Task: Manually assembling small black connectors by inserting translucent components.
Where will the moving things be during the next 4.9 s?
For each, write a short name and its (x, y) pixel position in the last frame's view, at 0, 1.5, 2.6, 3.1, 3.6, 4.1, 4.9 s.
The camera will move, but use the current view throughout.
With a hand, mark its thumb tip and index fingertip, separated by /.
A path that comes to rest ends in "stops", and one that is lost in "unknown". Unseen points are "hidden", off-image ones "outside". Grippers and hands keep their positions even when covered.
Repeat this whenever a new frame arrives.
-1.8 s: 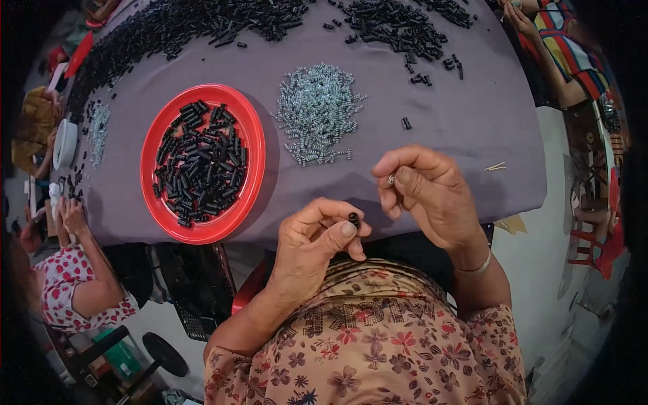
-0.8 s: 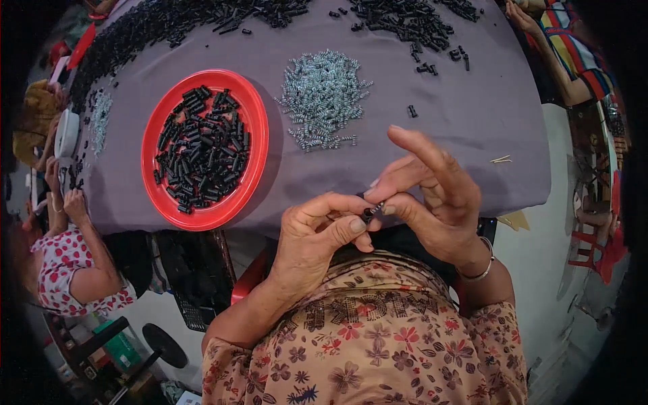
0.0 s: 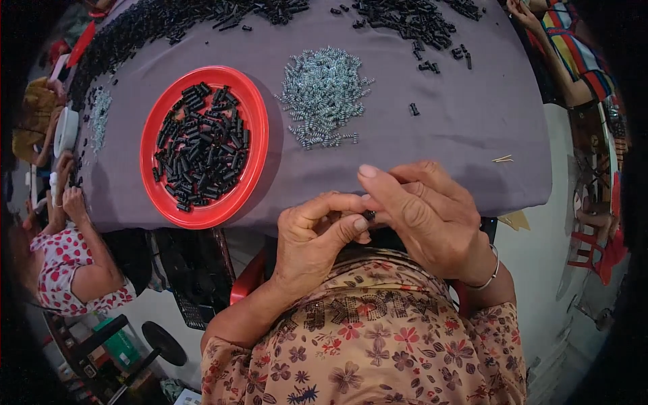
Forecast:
black connector housing: (369, 216) (348, 198) (347, 200) (345, 197) (355, 205) (360, 209) (362, 214)
black plunger insert: (414, 108) (414, 108) (384, 173) (376, 172) (373, 190) (365, 199) (364, 207)
left hand: (362, 220)/(365, 204) (346, 204)/(353, 195) (341, 204)/(347, 195) (342, 205)/(347, 192) (347, 211)/(353, 201) (353, 217)/(356, 202) (354, 218)/(363, 207)
right hand: (384, 212)/(373, 174) (437, 129)/(437, 117) (390, 170)/(379, 152) (386, 169)/(371, 159) (377, 191)/(371, 177) (368, 204)/(368, 189) (365, 211)/(364, 196)

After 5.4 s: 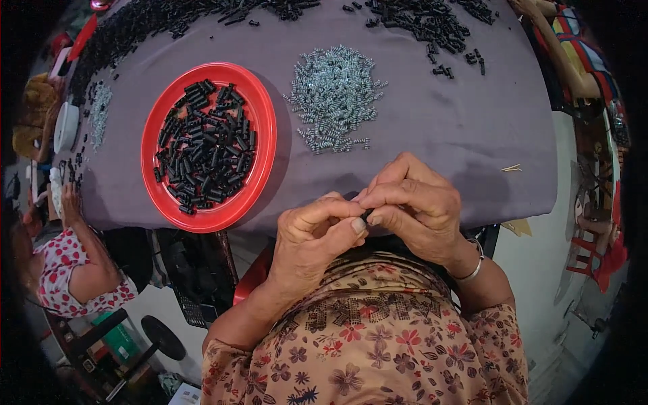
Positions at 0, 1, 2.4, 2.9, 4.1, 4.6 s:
black connector housing: (364, 218) (364, 214) (357, 212) (357, 221) (362, 226) (384, 225)
black plunger insert: (369, 213) (371, 210) (359, 203) (361, 212) hidden (387, 216)
left hand: (358, 222)/(366, 216) (357, 222)/(360, 208) (347, 213)/(355, 206) (347, 214)/(358, 212) (353, 217)/(359, 223) (328, 192)/(350, 220)
right hand: (367, 217)/(365, 201) (370, 218)/(374, 203) (353, 231)/(364, 195) (356, 221)/(368, 197) (361, 233)/(367, 216) (371, 227)/(381, 200)

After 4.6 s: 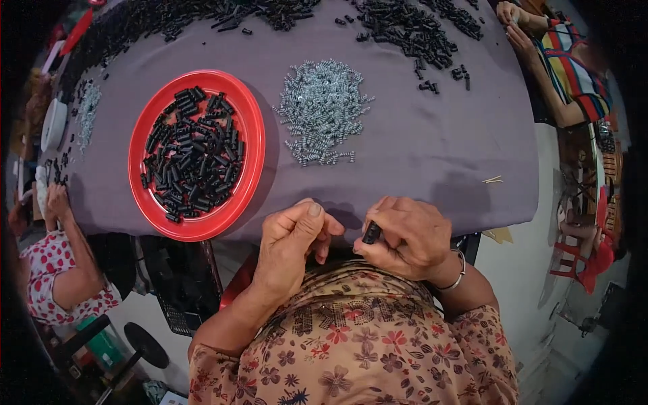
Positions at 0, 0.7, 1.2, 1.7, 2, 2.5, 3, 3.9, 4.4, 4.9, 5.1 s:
black connector housing: hidden hidden hidden hidden hidden (412, 101) (352, 228) (345, 219) (351, 226) stops
small silver spring: hidden hidden hidden hidden hidden hidden hidden (353, 154) (355, 155) (372, 154) (371, 152)
left hand: (316, 203)/(337, 229) (338, 213)/(342, 225) (304, 201)/(316, 202) (323, 210)/(329, 218) (328, 209)/(334, 216) (334, 218)/(336, 212) (352, 241)/(354, 211) (347, 227)/(349, 213) (353, 230)/(356, 220) stops
right hand: (358, 236)/(368, 211) (346, 233)/(354, 214) (263, 167)/(247, 142) (404, 59)/(403, 53) (379, 39)/(378, 30) (418, 92)/(405, 94) (367, 225)/(376, 176) (448, 117)/(451, 112) (367, 158)/(368, 145) (384, 159)/(386, 147) (385, 153)/(386, 141)

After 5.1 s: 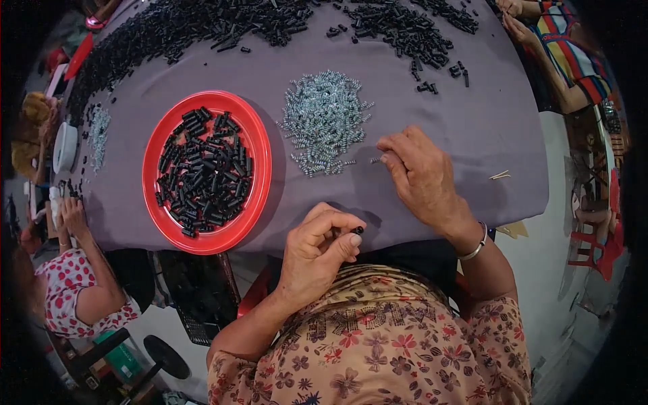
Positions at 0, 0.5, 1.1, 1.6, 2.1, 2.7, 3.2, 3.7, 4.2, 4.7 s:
small silver spring: (375, 160) (389, 160) (375, 234) hidden hidden hidden hidden hidden hidden hidden
black plunger insert: (421, 88) (421, 88) (421, 88) (421, 88) (421, 88) (421, 88) (406, 116) (385, 201) (387, 216) (385, 223)
left hand: (359, 236)/(362, 227) (356, 232)/(359, 223) (355, 247)/(358, 227) (362, 249)/(363, 230) (356, 242)/(360, 225) (349, 237)/(352, 224) (348, 237)/(352, 226) (346, 239)/(351, 224) (347, 240)/(353, 226) (350, 242)/(356, 227)
right hand: (388, 159)/(387, 148) (392, 160)/(390, 158) (379, 237)/(377, 226) (379, 243)/(376, 229) (418, 172)/(418, 157) (443, 108)/(439, 99) (411, 120)/(403, 117) (392, 198)/(374, 190) (392, 214)/(378, 206) (395, 219)/(378, 209)

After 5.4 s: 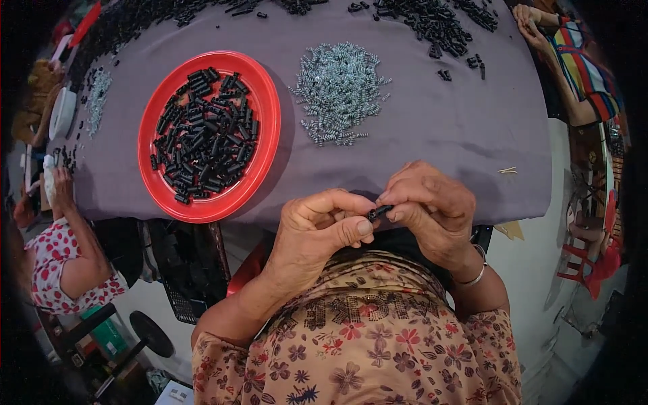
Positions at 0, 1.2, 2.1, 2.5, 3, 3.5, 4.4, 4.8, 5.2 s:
black plunger insert: (383, 210) (386, 215) (382, 208) (385, 211) (386, 213) (382, 213) (381, 214) (378, 211) (368, 202)
left hand: (366, 224)/(372, 208) (370, 228)/(374, 209) (370, 222)/(375, 212) (369, 227)/(375, 214) (368, 230)/(376, 217) (368, 227)/(372, 214) (368, 221)/(375, 215) (366, 221)/(373, 213) (361, 210)/(367, 206)
right hand: (388, 211)/(387, 200) (392, 220)/(395, 208) (387, 212)/(383, 201) (393, 214)/(386, 202) (391, 214)/(387, 202) (387, 213)/(383, 201) (390, 212)/(384, 203) (381, 212)/(377, 199) (365, 229)/(370, 190)

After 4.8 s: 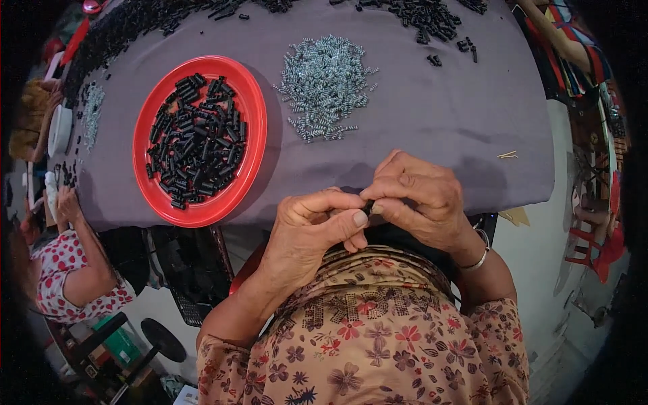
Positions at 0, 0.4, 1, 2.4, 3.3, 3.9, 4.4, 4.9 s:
black plunger insert: (370, 205) (360, 196) hidden hidden (361, 203) (372, 205) (368, 209) hidden
right hand: (374, 206)/(368, 193) (359, 224)/(360, 184) (357, 214)/(359, 189) (371, 216)/(372, 199) (359, 227)/(367, 188) (372, 211)/(376, 192) (376, 212)/(377, 197) (367, 219)/(371, 206)

